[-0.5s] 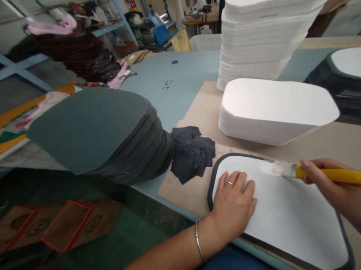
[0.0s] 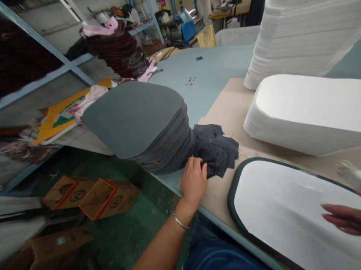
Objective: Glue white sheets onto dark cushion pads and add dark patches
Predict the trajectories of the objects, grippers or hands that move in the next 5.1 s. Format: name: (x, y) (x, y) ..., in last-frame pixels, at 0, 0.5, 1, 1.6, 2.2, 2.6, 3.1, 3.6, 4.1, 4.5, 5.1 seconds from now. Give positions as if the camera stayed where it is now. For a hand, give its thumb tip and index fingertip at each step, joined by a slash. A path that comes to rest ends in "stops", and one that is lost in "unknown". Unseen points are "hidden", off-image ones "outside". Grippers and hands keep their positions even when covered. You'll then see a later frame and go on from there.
yellow-handled glue brush: outside outside outside (346, 182) outside (309, 205) (238, 136) outside outside outside outside
small dark fabric patch: hidden hidden (306, 204) (305, 180) (305, 186) (305, 186) (305, 186) hidden hidden hidden hidden
dark oval cushion pad: (133, 119) (133, 119) (133, 119) (133, 119) (133, 119) (136, 110) (166, 142) (275, 216) (311, 223) (305, 219) (301, 217)
left hand: (202, 165)/(203, 163) (207, 169)/(212, 174) (291, 190)/(284, 182) (290, 174)/(295, 163) (178, 140)/(165, 120) (128, 136)/(136, 139) (225, 232)/(238, 225) (198, 166)/(217, 172) (249, 189)/(232, 195) (240, 184)/(228, 191) (236, 179)/(230, 181)

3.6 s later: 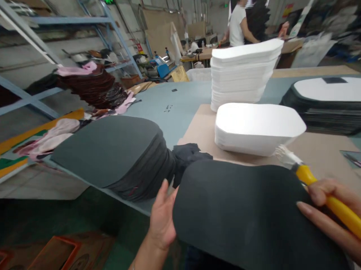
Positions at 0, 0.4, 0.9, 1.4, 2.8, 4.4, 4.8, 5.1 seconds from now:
yellow-handled glue brush: (320, 191) outside (355, 220) outside (342, 85) (313, 84) (326, 101) (248, 113)
dark oval cushion pad: (248, 214) (274, 213) (268, 212) (268, 213) (269, 208) stops
left hand: (176, 181)/(194, 184) (223, 194)/(211, 204) (218, 192)/(209, 202) (214, 188)/(210, 193) (285, 154)/(284, 140) (276, 149)/(270, 136) (266, 108)/(259, 123) (246, 91)/(241, 112)
right hand: (305, 212)/(317, 206) (335, 226)/(345, 222) (327, 222)/(335, 220) (356, 224)/outside (308, 72)/(304, 86) (299, 89)/(300, 93) (298, 107)/(303, 114) (238, 120)/(237, 117)

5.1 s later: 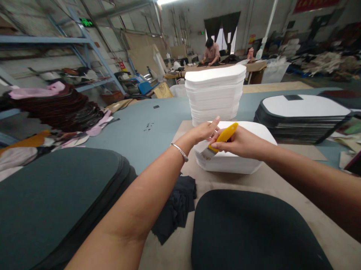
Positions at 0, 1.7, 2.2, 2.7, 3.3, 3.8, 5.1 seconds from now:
yellow-handled glue brush: (221, 140) (261, 137) (268, 147) (343, 163) (355, 253) (351, 257) hidden
white rounded sheet: (240, 135) (207, 119) (235, 77) (227, 115) (263, 250) (260, 252) (265, 253)
left hand: (219, 115)/(218, 133) (188, 76)/(186, 69) unknown
right hand: (210, 150)/(211, 144) (251, 150)/(253, 146) (245, 144)/(246, 139) (302, 170)/(317, 157) (326, 252)/(334, 251) (321, 256)/(327, 253) unknown

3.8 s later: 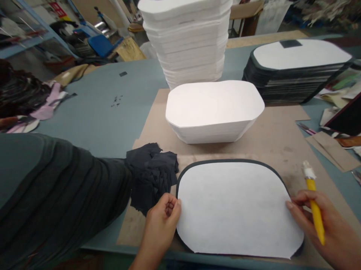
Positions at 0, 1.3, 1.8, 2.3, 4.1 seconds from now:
yellow-handled glue brush: (314, 202) hidden (313, 209) (303, 190) (237, 218)
white rounded sheet: (237, 209) (242, 209) (244, 203) stops
left hand: (181, 200)/(178, 211) (180, 202)/(180, 210) (189, 192)/(184, 194) (244, 220)/(235, 187) (132, 217)/(140, 214)

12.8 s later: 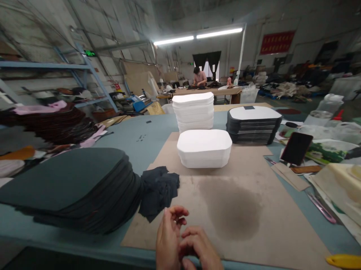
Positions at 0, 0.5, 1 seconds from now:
left hand: (168, 208)/(179, 213) (125, 255)/(146, 243) outside/(143, 233)
right hand: (183, 266)/(178, 253) outside unknown

